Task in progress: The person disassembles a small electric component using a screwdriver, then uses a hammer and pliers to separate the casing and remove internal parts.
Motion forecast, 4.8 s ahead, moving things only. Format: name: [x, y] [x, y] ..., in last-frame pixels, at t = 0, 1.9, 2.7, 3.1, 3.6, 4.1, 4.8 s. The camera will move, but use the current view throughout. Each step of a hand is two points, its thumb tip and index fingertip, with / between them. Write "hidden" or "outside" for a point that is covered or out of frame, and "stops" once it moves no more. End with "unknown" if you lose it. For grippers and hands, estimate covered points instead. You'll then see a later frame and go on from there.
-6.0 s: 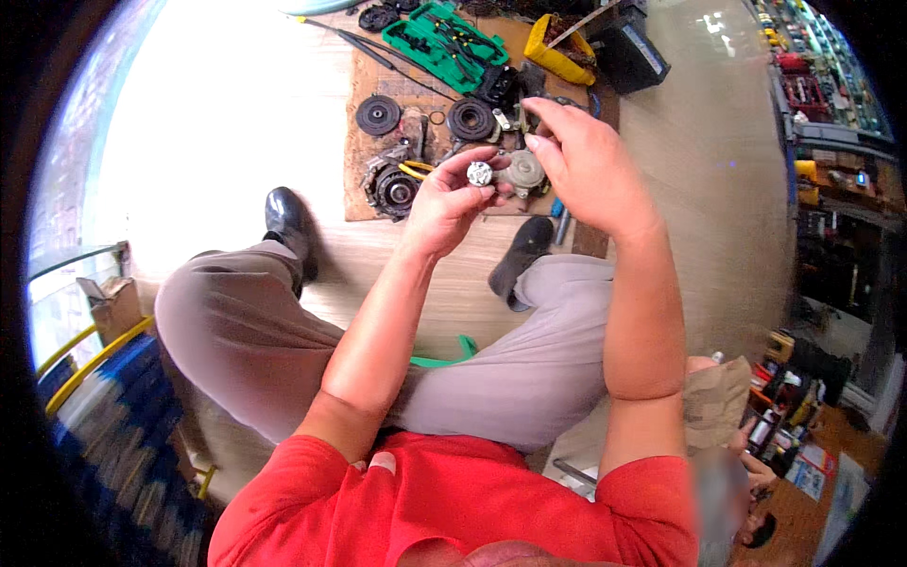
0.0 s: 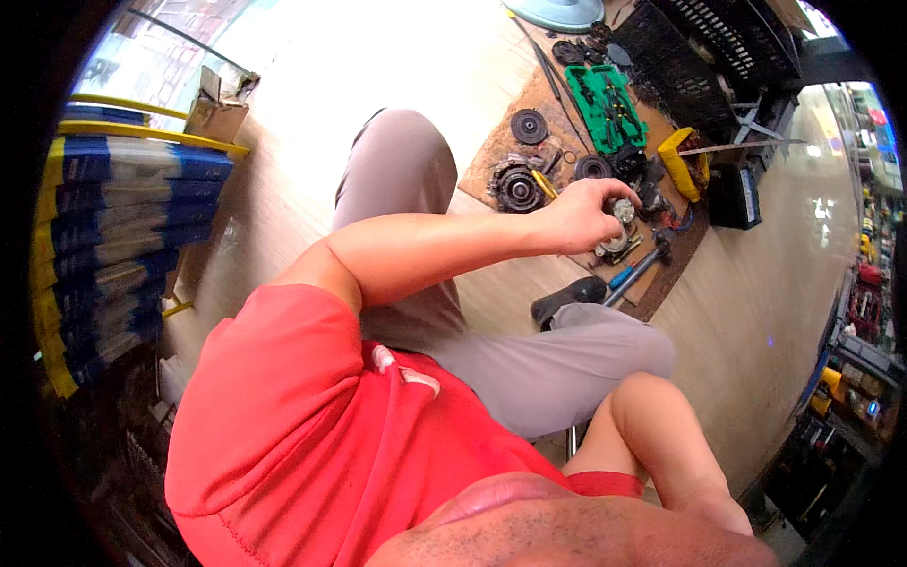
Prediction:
small silver electric motor: [622, 211] [588, 220] [579, 202] [571, 204] [584, 202] [629, 159] [631, 179]
left hand: [615, 232]/[632, 210] [586, 241]/[603, 215] [578, 219]/[590, 195] [567, 224]/[579, 198] [581, 217]/[593, 195] [626, 180]/[634, 160] [626, 193]/[628, 178]

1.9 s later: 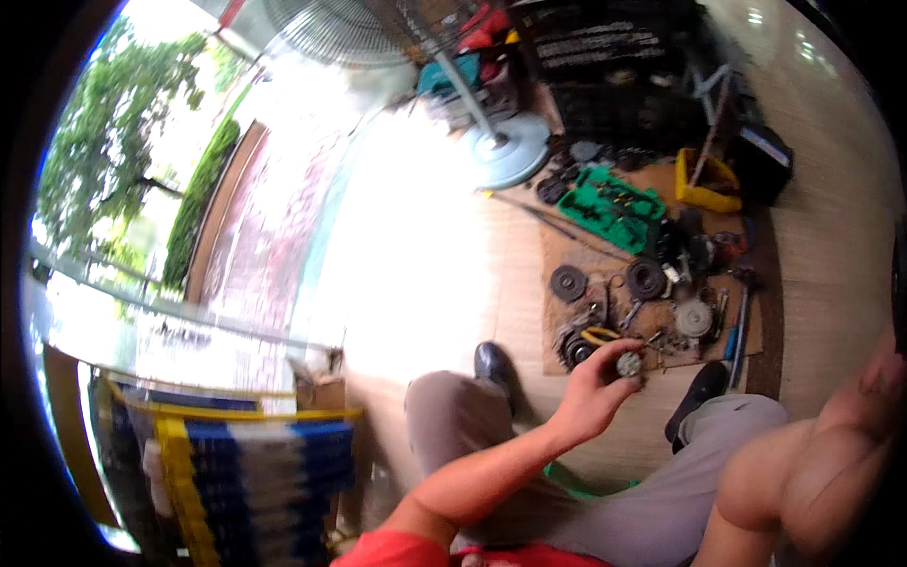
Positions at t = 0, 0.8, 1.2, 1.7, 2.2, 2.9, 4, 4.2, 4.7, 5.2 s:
small silver electric motor: [628, 364] [616, 349] [609, 358] [618, 348] [613, 294] [639, 298] [639, 300] [636, 301] [643, 296] [647, 299]
left hand: [636, 385]/[640, 348] [622, 366]/[623, 335] [614, 378]/[614, 346] [622, 365]/[624, 334] [621, 318]/[621, 287] [640, 318]/[640, 296] [630, 314]/[631, 291] [629, 312]/[631, 294] [638, 316]/[628, 288] [642, 316]/[634, 288]

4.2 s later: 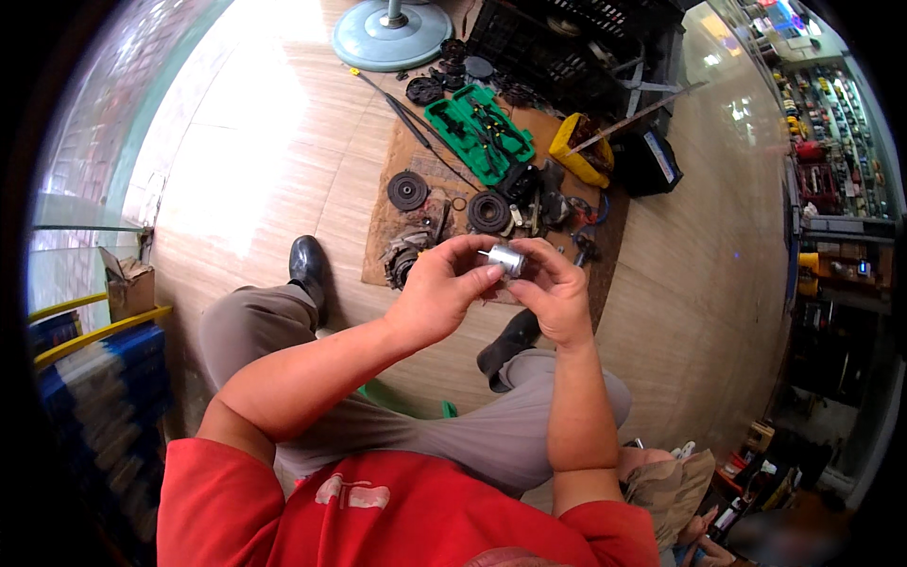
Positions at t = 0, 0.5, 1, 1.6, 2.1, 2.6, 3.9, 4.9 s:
left hand: [498, 270]/[500, 247] [509, 278]/[502, 244] [515, 281]/[511, 248] [513, 281]/[510, 250] [504, 268]/[507, 249] [491, 254]/[495, 251] [481, 254]/[487, 266] [484, 256]/[499, 251]
right hand: [510, 285]/[513, 244] [529, 272]/[521, 235] [543, 259]/[518, 236] [540, 256]/[509, 241] [532, 263]/[509, 242] [519, 270]/[525, 239] [505, 275]/[516, 242] [491, 280]/[512, 256]

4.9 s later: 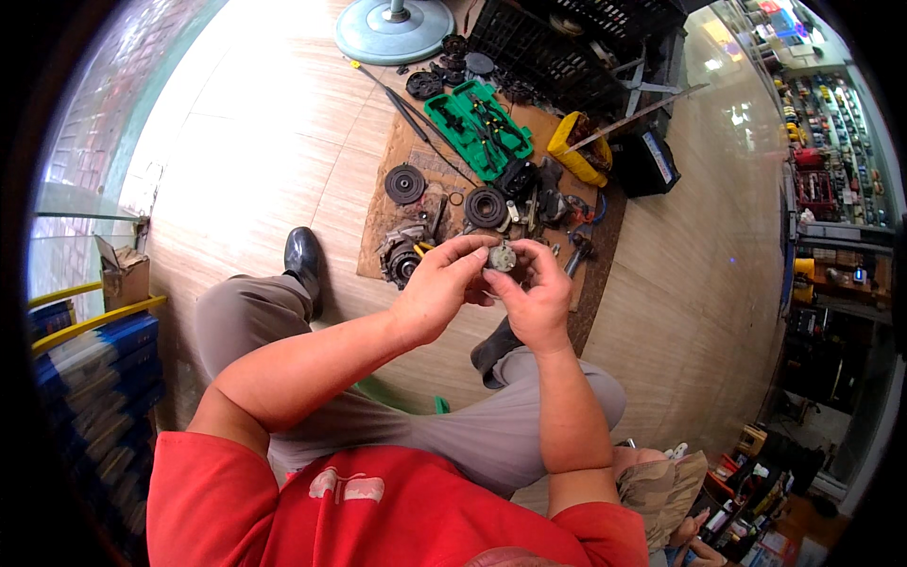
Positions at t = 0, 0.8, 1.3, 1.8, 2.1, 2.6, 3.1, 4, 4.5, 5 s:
left hand: [481, 248]/[496, 244] [482, 261]/[491, 241] [489, 268]/[491, 236] [493, 267]/[497, 238] [493, 265]/[496, 243] [494, 266]/[495, 246] [497, 274]/[494, 255] [496, 284]/[498, 258] [497, 288]/[496, 264] [496, 287]/[492, 267]
right hand: [487, 273]/[509, 249] [493, 271]/[506, 237] [500, 271]/[507, 236] [503, 271]/[510, 239] [500, 271]/[509, 242] [503, 262]/[512, 235] [508, 265]/[505, 243] [522, 268]/[513, 249] [518, 273]/[513, 255] [512, 272]/[510, 254]

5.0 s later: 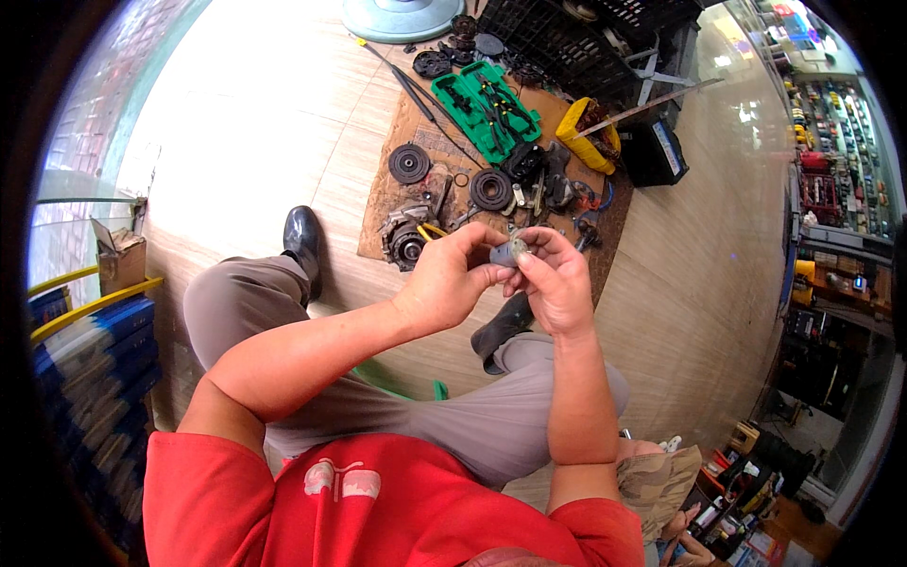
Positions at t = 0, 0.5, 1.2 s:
right hand: [522, 258]/[520, 239] [506, 267]/[516, 240] [508, 268]/[522, 232]

